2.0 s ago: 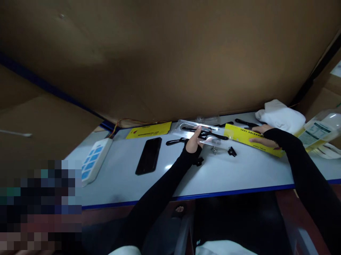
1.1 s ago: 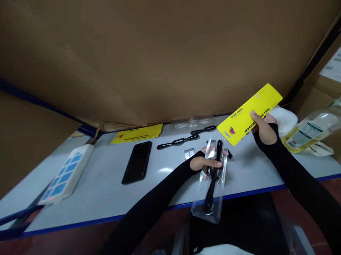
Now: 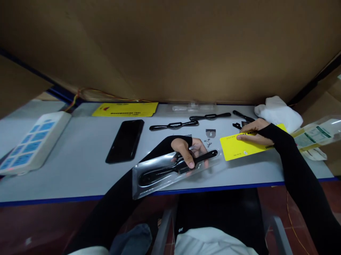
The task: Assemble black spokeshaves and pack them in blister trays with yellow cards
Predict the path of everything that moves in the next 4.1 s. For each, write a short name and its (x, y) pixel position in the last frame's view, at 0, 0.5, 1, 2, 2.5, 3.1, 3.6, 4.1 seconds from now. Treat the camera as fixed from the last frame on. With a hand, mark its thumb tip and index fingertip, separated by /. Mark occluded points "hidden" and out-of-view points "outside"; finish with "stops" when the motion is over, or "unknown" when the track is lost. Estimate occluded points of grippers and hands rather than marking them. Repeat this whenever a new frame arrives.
yellow backing card: (250, 142) (251, 143) (239, 148) (226, 133) (229, 131) (231, 130) (228, 123) (216, 111)
clear blister tray with black spokeshave: (177, 168) (176, 169) (179, 171) (192, 166) (196, 160) (196, 160) (205, 156) (212, 148)
left hand: (195, 168)/(205, 167) (197, 169)/(205, 173) (197, 173)/(211, 158) (208, 146)/(223, 149) (198, 156)/(218, 152) (199, 154)/(222, 147) (210, 148)/(223, 143) (215, 141)/(222, 133)
right hand: (237, 138)/(241, 141) (237, 138)/(239, 138) (225, 144)/(227, 143) (241, 115)/(251, 115) unknown

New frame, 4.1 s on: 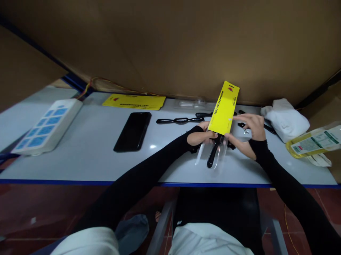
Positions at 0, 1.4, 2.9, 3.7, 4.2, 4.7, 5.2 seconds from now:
yellow backing card: (224, 108) (226, 113) (228, 136) (224, 144) (233, 116) (214, 139) (210, 141)
clear blister tray with black spokeshave: (217, 144) (219, 146) (202, 166) (189, 169) (192, 113) (183, 102) (191, 100)
left hand: (221, 137)/(228, 130) (222, 139)/(225, 134) (225, 146)/(231, 145) (228, 154)/(231, 152) (179, 89)/(210, 103) (189, 100)/(183, 90) (193, 100)/(189, 91)
right hand: (228, 133)/(238, 115) (226, 139)/(225, 143) (239, 115)/(248, 107) (235, 127)/(236, 121) (252, 114)/(258, 116) (224, 152)/(229, 142) (216, 150)/(221, 152)

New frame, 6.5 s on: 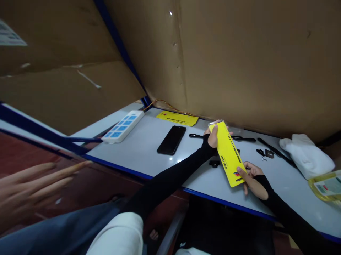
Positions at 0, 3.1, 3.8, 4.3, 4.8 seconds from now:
yellow backing card: (229, 154) (240, 151) (239, 151) (239, 153) (242, 153)
left hand: (219, 122)/(220, 121) (236, 131)/(231, 134) (240, 140)/(239, 140) unknown
right hand: (236, 167)/(242, 173) (246, 156)/(241, 160) (243, 153)/(236, 162) (244, 160)/(237, 166) (244, 157)/(238, 159)

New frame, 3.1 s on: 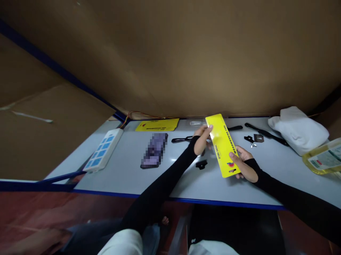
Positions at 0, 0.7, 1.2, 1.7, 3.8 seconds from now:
yellow backing card: (223, 145) (223, 146) (223, 148) (225, 146) (235, 146)
left hand: (213, 125)/(213, 128) (221, 133)/(222, 133) unknown
right hand: (227, 152)/(228, 153) (224, 148)/(223, 157) (227, 155)/(225, 160) (226, 152)/(224, 153) (234, 151)/(233, 148)

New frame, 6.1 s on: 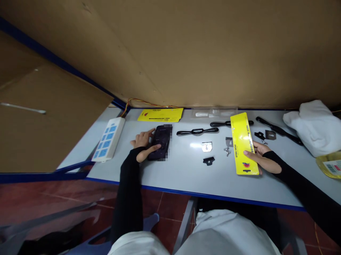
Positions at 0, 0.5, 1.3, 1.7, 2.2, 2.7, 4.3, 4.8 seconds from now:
yellow backing card: (244, 144) (244, 144) (244, 144) (245, 143) (244, 143) (244, 143) (245, 145) (231, 139)
left hand: (160, 144)/(155, 129) (157, 148)/(155, 129) (160, 144)/(154, 128) (158, 145)/(154, 129) (155, 139)/(153, 128) (154, 140)/(153, 129) (189, 113)/(176, 107) (223, 127)/(221, 119)

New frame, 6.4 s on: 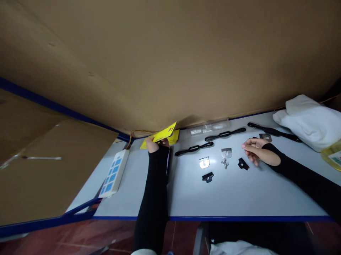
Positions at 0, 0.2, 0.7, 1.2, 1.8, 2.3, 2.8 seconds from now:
yellow backing card: (163, 133) (172, 132) (169, 134) (173, 133) (217, 139) (221, 162) (220, 166)
clear blister tray with black spokeshave: (165, 141) (174, 139) (171, 141) (175, 141) hidden hidden hidden
left hand: (155, 134)/(156, 133) (167, 132)/(167, 131) (167, 133)/(166, 132) (174, 130)/(171, 130) (200, 142)/(204, 136) (211, 159)/(223, 151) (220, 166)/(228, 156)
right hand: (238, 147)/(244, 148) (238, 147)/(244, 148) (237, 162)/(240, 158) (236, 160)/(240, 156) (240, 141)/(242, 140) (242, 137)/(242, 141) (239, 142)/(242, 144)

